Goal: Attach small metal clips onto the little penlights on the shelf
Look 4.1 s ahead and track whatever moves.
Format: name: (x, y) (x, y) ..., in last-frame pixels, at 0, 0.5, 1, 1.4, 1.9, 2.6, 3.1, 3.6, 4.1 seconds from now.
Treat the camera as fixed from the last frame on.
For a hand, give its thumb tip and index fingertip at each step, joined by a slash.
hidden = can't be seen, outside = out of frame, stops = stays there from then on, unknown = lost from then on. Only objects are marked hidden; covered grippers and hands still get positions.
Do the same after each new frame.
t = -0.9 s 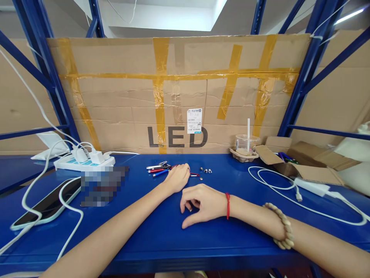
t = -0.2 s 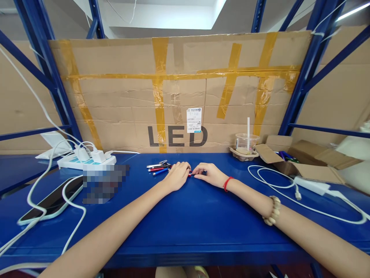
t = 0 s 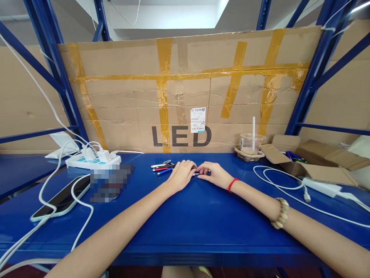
left hand: (196, 168)/(196, 170) (201, 175)/(194, 169) (201, 174)/(197, 170) (201, 174)/(202, 166) (200, 169)/(199, 170) (200, 169)/(198, 167) (196, 166)/(197, 165) (198, 169)/(197, 160) (201, 171)/(199, 162)
right hand: (199, 176)/(196, 172) (203, 166)/(202, 166) (200, 167)/(199, 167) (197, 172)/(196, 168) (204, 161)/(205, 163) (207, 171)/(207, 170) (205, 171)/(207, 173) (197, 167)/(196, 168) (197, 166)/(197, 170)

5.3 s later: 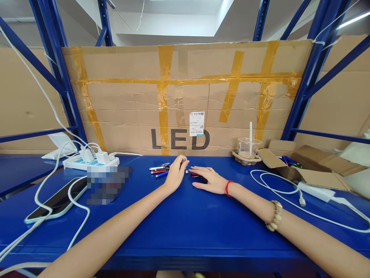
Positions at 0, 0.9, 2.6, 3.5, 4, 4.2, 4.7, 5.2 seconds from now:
small metal clip: hidden (216, 173) (207, 169) (210, 168) (208, 169) (207, 161) (187, 177) (186, 177)
silver-tipped penlight: hidden hidden hidden hidden (180, 169) (186, 173) (186, 177) (186, 177)
left hand: (188, 161)/(188, 165) (182, 155)/(183, 165) (172, 162)/(172, 169) (173, 162)/(174, 170) (190, 168)/(180, 173) (191, 172)/(184, 177) (192, 178)/(187, 182) (190, 178)/(189, 184)
right hand: (193, 184)/(188, 171) (214, 160)/(210, 161) (208, 171)/(207, 172) (211, 165)/(208, 165) (213, 171)/(210, 171) (208, 163)/(206, 163) (192, 177)/(188, 176) (192, 177)/(189, 177)

